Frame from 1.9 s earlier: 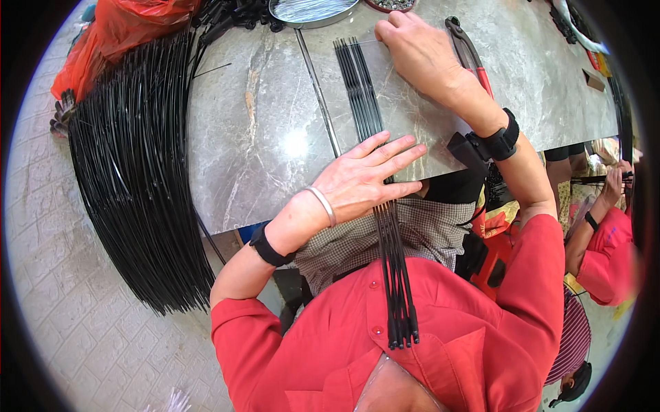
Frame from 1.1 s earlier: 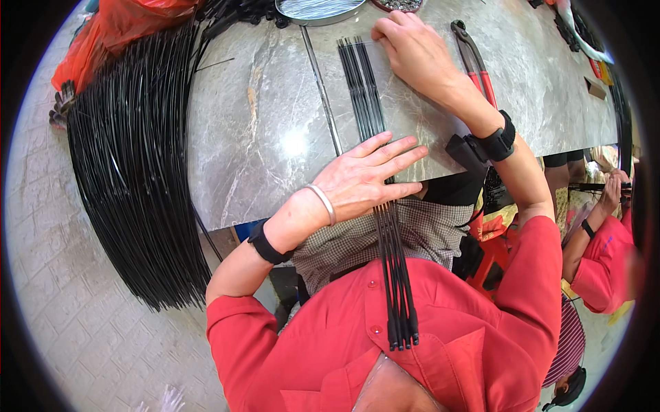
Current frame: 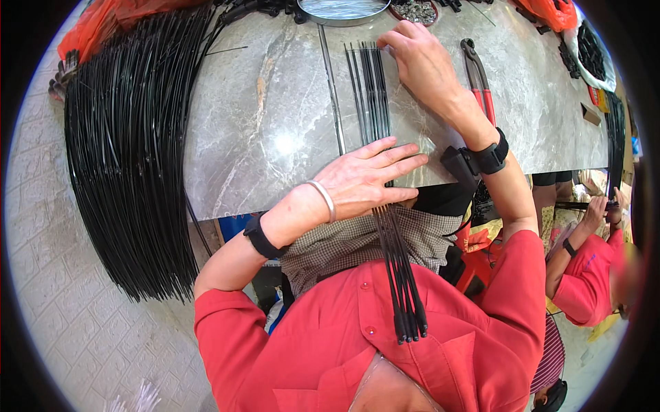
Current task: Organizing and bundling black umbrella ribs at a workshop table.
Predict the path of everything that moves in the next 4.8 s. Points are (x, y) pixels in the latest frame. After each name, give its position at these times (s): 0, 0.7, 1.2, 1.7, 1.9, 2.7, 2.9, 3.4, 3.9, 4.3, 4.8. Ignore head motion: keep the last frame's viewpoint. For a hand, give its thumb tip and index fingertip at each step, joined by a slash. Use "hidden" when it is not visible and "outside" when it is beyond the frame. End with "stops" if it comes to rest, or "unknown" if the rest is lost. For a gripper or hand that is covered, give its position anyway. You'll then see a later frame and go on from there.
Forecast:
bundle of black umbrella ribs: (382, 196) (380, 194) (379, 194) (381, 177) (379, 169) (378, 179) (380, 180) (377, 181) (377, 188) stops
thin silver wire: (365, 48) (359, 50) stops
thin silver wire: hidden hidden hidden hidden hidden hidden outside (363, 1) (376, 41) (376, 43) (377, 46)
right hand: (395, 47)/(382, 40) (390, 52)/(372, 43) (385, 49)/(365, 38) (385, 45)/(378, 31) (354, 82)/(387, 58) outside (349, 1)/outside (385, 5)/outside (401, 38)/(394, 36) (401, 37)/(393, 35) (411, 47)/(400, 44)

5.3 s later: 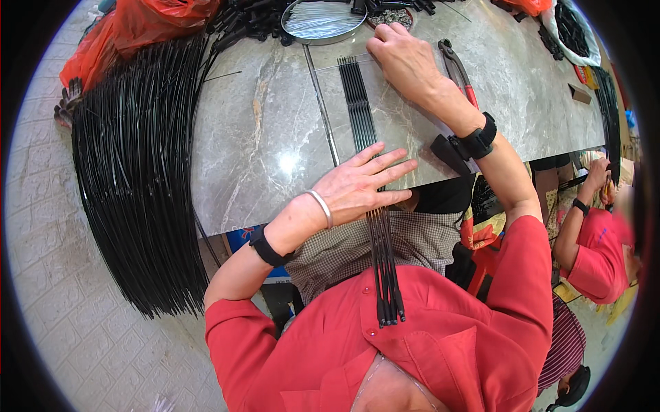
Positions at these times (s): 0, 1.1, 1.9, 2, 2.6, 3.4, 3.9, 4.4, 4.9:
right hand: (381, 54)/(379, 50) (384, 57)/(379, 50) (383, 58)/(380, 51) (383, 58)/(380, 51) (380, 62)/(378, 55) (384, 61)/(381, 53) (376, 61)/(373, 54) (380, 52)/(369, 45) (385, 68)/(367, 56)

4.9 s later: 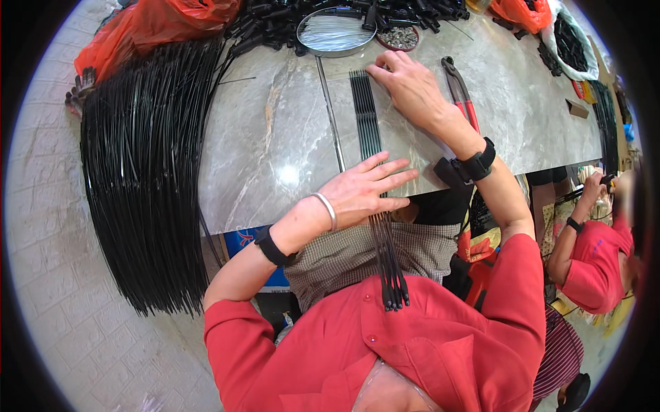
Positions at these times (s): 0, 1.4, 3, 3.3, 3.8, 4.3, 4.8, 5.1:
bundle of black umbrella ribs: (376, 196) (377, 176) (378, 178) (378, 186) (384, 221) (373, 199) stops
thin silver wire: (354, 77) (355, 81) (358, 74) (356, 77) (374, 120) (351, 90) (346, 75) (342, 74)
thin silver wire: (356, 71) (357, 75) (359, 69) (358, 72) (377, 113) (352, 84) (346, 70) (343, 68)
left hand: (382, 207)/(408, 202) (384, 193)/(412, 171) (385, 193)/(402, 181) (385, 194)/(401, 184) (398, 252)/(415, 207) (411, 235)/(429, 223) (418, 247)/(439, 232) (419, 244)/(438, 230)
right hand: (391, 81)/(374, 69) (389, 217)/(382, 202) (389, 245)/(382, 225) (392, 254)/(378, 236) (405, 238)/(390, 227) (423, 236)/(397, 187) (332, 33)/(334, 32) (329, 27)/(333, 28)

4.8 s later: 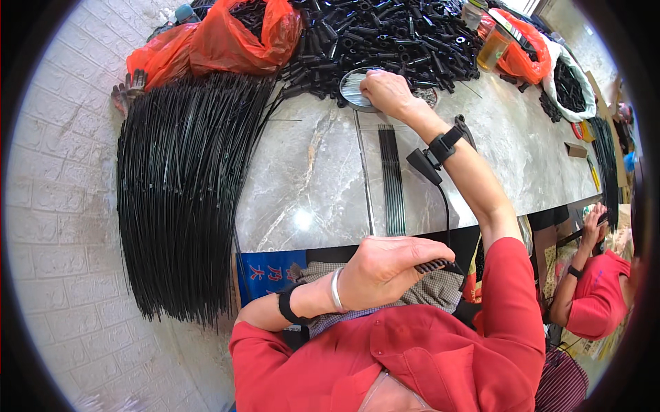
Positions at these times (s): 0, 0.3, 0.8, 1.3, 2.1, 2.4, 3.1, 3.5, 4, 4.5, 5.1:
bundle of black umbrella ribs: (397, 229) (395, 226) (402, 228) (413, 241) (413, 246) (415, 248) (415, 249) (414, 248) (414, 248) (418, 258) (406, 232)
thin silver wire: (384, 130) (382, 128) (393, 143) (411, 170) (411, 173) (413, 172) (409, 174) (408, 173) (407, 173) (404, 171) (387, 138)
thin silver wire: (385, 126) (383, 124) (394, 138) (412, 165) (413, 168) (415, 167) (410, 169) (410, 169) (409, 168) (406, 166) (388, 133)
thin silver wire: hidden (354, 85) (364, 82) (469, 250) (454, 248) (451, 251) (448, 245) (443, 242) (441, 248) (432, 235) (444, 246)
left hand: (431, 268)/(448, 252) (432, 265)/(447, 250) (434, 256)/(445, 247) (426, 234)/(438, 223) (426, 241)/(440, 229) (431, 246)/(443, 233) (432, 246)/(448, 232) (432, 244)/(446, 230) (433, 245)/(448, 229) (425, 245)/(437, 229) (412, 256)/(425, 212)
right hand: (366, 90)/(367, 89) (364, 85)/(367, 85) (379, 82)/(380, 80) (492, 251)/(493, 244) (479, 256)/(473, 252) (471, 256)/(467, 251) (471, 248)/(472, 241) (473, 245)/(465, 241) (474, 251)/(465, 247) (450, 262)/(446, 253) (443, 264)/(430, 260)

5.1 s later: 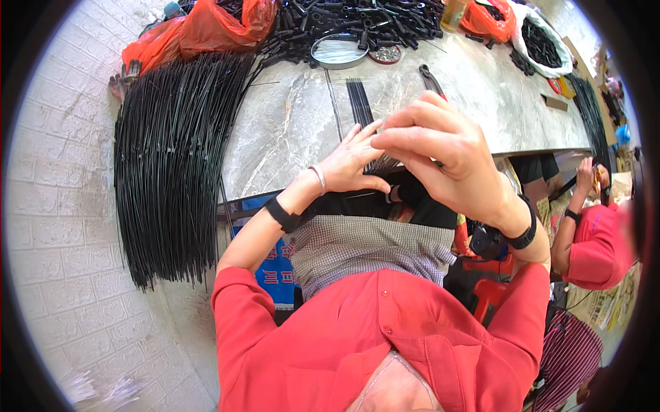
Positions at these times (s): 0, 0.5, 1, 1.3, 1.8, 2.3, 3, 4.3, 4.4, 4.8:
bundle of black umbrella ribs: (373, 152) (372, 157) (382, 175) (381, 190) (416, 222) (472, 225) (401, 224) (305, 189) (287, 200) (347, 221)
thin silver wire: (352, 83) (354, 80) (355, 86) (353, 90) (375, 130) (386, 153) (268, 207) (254, 175) (224, 189) hidden
thin silver wire: (352, 79) (353, 76) (355, 82) (353, 85) (375, 127) (383, 149) (256, 207) (260, 187) (234, 201) hidden
thin silver wire: (398, 135) (408, 135) (424, 248) (396, 289) (438, 321) (554, 325) hidden (365, 202) (358, 218) hidden
left hand: (390, 191)/(398, 149) (390, 182)/(407, 164) (379, 195)/(411, 177) (381, 195)/(408, 187) (413, 209)/(443, 206) (372, 170)/(408, 184) (271, 176)/(344, 168) (232, 165)/(310, 130) (217, 181)/(295, 137) (311, 115)/(340, 116)
right hand: (403, 155)/(384, 144) (396, 159)/(376, 135) (348, 55)/(343, 51) (413, 128)/(389, 106) (390, 200)/(382, 161) (424, 209)/(423, 190) (413, 255)/(408, 213) (395, 276)/(392, 275) (408, 268)/(406, 264) (351, 228)/(348, 195)

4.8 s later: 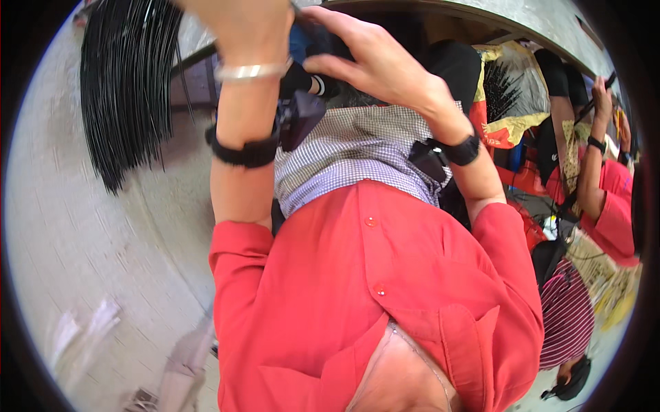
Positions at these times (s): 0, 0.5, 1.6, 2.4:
bundle of black umbrella ribs: (296, 26) (324, 33) (383, 9) (357, 125)
right hand: (315, 53)/(309, 13) (332, 69)/(333, 74) outside (383, 5)/(381, 15)

